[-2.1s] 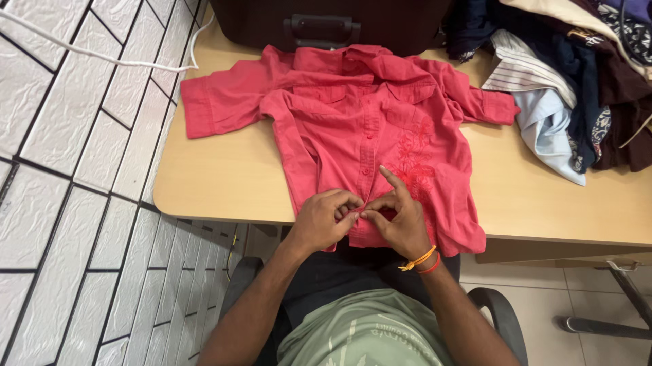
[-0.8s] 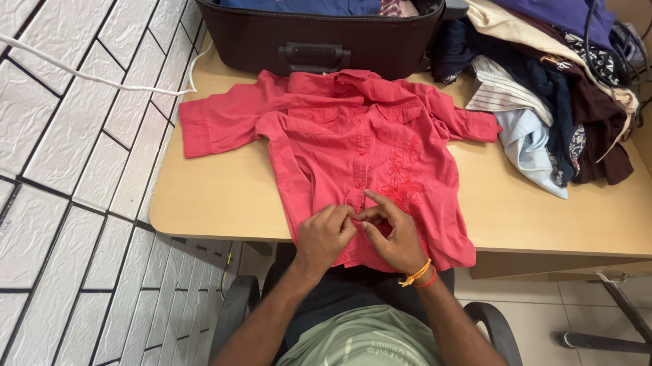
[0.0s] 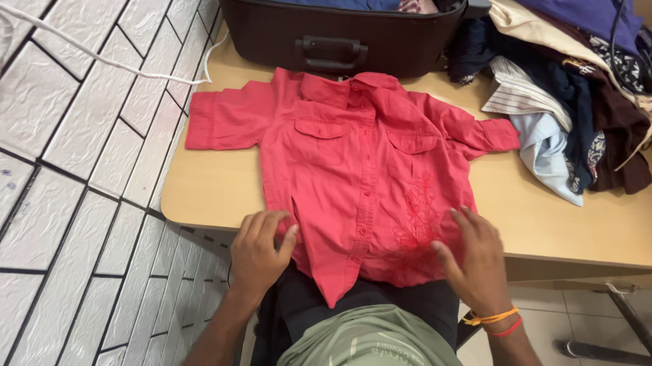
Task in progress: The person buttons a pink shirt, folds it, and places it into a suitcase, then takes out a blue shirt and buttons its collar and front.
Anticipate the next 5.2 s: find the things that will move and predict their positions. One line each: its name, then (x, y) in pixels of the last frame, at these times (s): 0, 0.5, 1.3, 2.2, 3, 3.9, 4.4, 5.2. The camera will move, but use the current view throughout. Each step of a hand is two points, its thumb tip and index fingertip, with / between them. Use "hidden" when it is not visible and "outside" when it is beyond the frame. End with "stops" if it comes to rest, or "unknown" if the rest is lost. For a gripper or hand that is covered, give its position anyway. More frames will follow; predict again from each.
pink button-up shirt: (367, 171) (361, 183) (382, 207) (365, 185) (365, 204) (364, 200) (358, 200) (362, 167)
left hand: (294, 227)/(285, 215) (253, 240)/(249, 224) (298, 163)/(288, 152) (271, 102)/(268, 85) (346, 96)/(327, 103) (332, 74)/(328, 74) (274, 126)/(266, 119) (312, 137)/(299, 105)
right hand: (436, 244)/(455, 211) (434, 223)/(453, 192) (434, 164)/(437, 149) (416, 103)/(439, 78) (401, 101)/(415, 94) (418, 85)/(425, 75) (455, 163)/(463, 151) (418, 156)/(440, 120)

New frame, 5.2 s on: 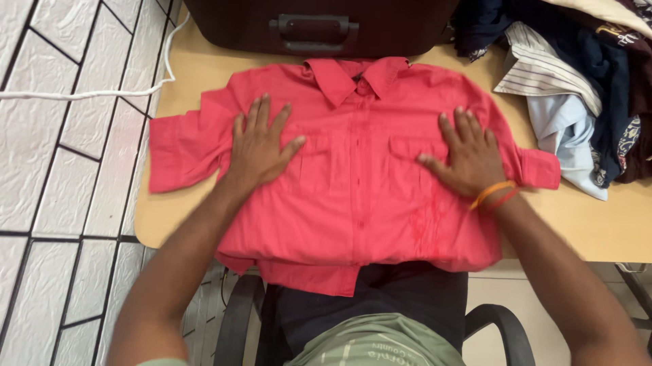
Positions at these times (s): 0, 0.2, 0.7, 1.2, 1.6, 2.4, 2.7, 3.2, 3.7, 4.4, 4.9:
pink button-up shirt: (360, 171) (361, 154) (362, 150) (361, 165) (361, 168) stops
left hand: (302, 141)/(285, 104) (309, 108)/(284, 74) (319, 157)/(303, 112) (333, 193)/(325, 164) (356, 151)/(346, 152) (361, 150)/(346, 151) (358, 152)/(345, 154) (364, 152)/(360, 131) (369, 160)/(370, 139) (370, 160)/(371, 140) (369, 163)/(366, 138)
right hand: (421, 158)/(446, 114) (417, 125)/(442, 87) (397, 168)/(424, 120) (383, 225)/(409, 159) (352, 246)/(372, 189) (352, 212)/(375, 155) (353, 213)/(374, 155) (383, 182)/(384, 153) unknown

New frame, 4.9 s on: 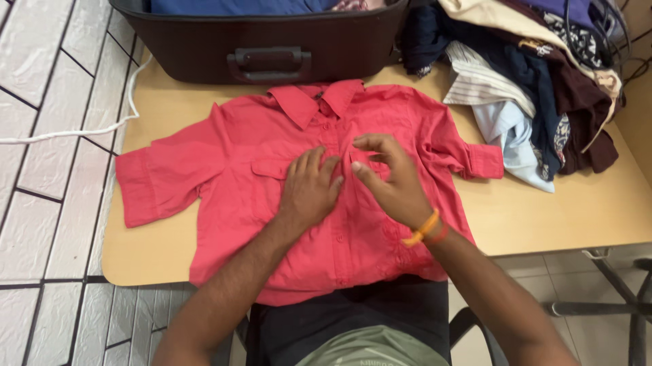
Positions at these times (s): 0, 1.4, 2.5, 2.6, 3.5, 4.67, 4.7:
pink button-up shirt: (334, 189) (347, 220) (333, 208) (337, 208) (326, 172) (327, 189) (327, 189)
left hand: (341, 181)/(335, 157) (255, 177)/(238, 156) (196, 174)/(169, 152) (191, 188)/(164, 165) (258, 160)/(233, 124) (252, 289)/(243, 239) (252, 288)/(244, 240)
right hand: (357, 171)/(358, 151) (290, 131)/(275, 110) (287, 157)/(282, 113) (285, 156)/(281, 112) (374, 161)/(389, 116) (419, 282)/(434, 226) (420, 283)/(435, 227)

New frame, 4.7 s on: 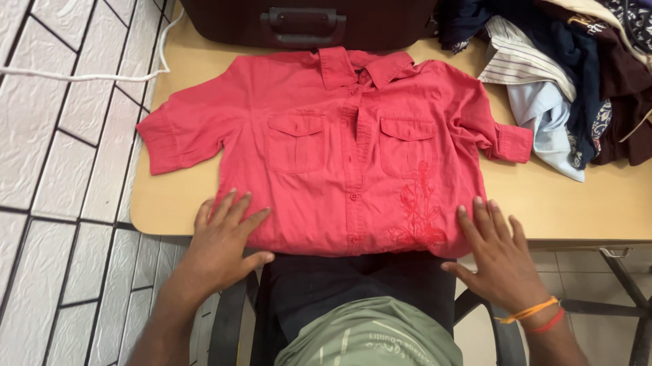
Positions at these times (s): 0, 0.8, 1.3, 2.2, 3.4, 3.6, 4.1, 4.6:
pink button-up shirt: (354, 158) (355, 161) (358, 168) (358, 168) (349, 176) (348, 177) (356, 190) (409, 236)
left hand: (274, 248)/(268, 201) (351, 170)/(342, 172) (361, 166)/(354, 136) (314, 163)/(300, 129) (224, 206)/(226, 209) (218, 204)/(221, 200) (165, 206)/(132, 166) (70, 163)/outside
right hand: (441, 259)/(462, 203) (360, 205)/(364, 155) (381, 197)/(389, 158) (450, 183)/(474, 155) (469, 225)/(466, 213) (476, 223)/(480, 198) (542, 201)/(560, 176) outside

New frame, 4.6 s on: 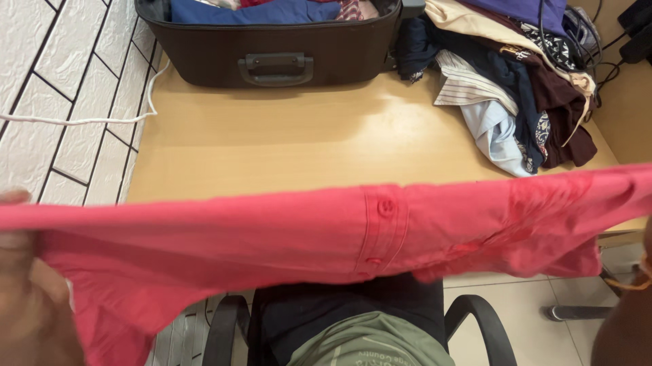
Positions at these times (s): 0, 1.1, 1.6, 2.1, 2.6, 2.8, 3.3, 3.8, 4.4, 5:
pink button-up shirt: (379, 229) (338, 174) (338, 174) (338, 174) (337, 179) (337, 182) (337, 188) stops
left hand: (73, 187)/(9, 164) (186, 213)/(176, 198) (218, 248)/(222, 239) (334, 227)/(329, 188) (337, 228)/(331, 192) (337, 227)/(332, 192) (369, 216)/(370, 186) (423, 184)/(424, 146) (368, 116)/(376, 107) (392, 148)/(395, 123)
right hand: (608, 134)/(620, 126) (473, 203)/(471, 196) (503, 217)/(499, 214) (464, 150)/(495, 133) (495, 146)/(502, 139) (506, 143)/(525, 131) (491, 149)/(519, 147) (513, 147)/(535, 127) (395, 210)/(384, 182) (394, 213)/(411, 167)

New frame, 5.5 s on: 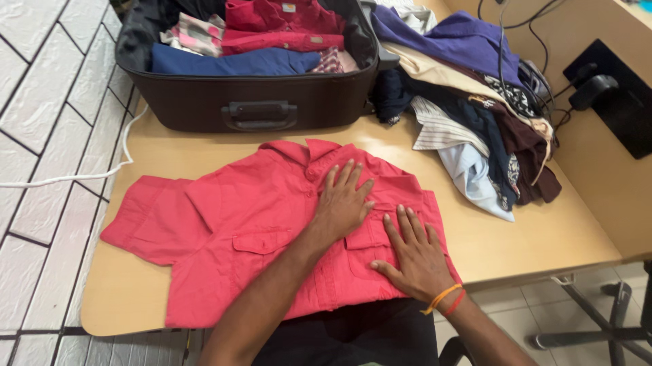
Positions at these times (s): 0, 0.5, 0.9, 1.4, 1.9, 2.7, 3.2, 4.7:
left hand: (375, 206)/(372, 178) (336, 241)/(331, 212) (146, 232)/(112, 218) (140, 255)/(114, 256) (110, 252)/(81, 240) (260, 250)/(236, 211) (234, 255)/(205, 226) (282, 142)/(276, 141)
right hand: (370, 261)/(388, 213) (338, 235)/(343, 188) (297, 244)/(299, 189) (254, 240)/(257, 190) (254, 238)/(255, 190) (266, 209)/(255, 180) (281, 236)/(271, 207) (329, 152)/(334, 141)

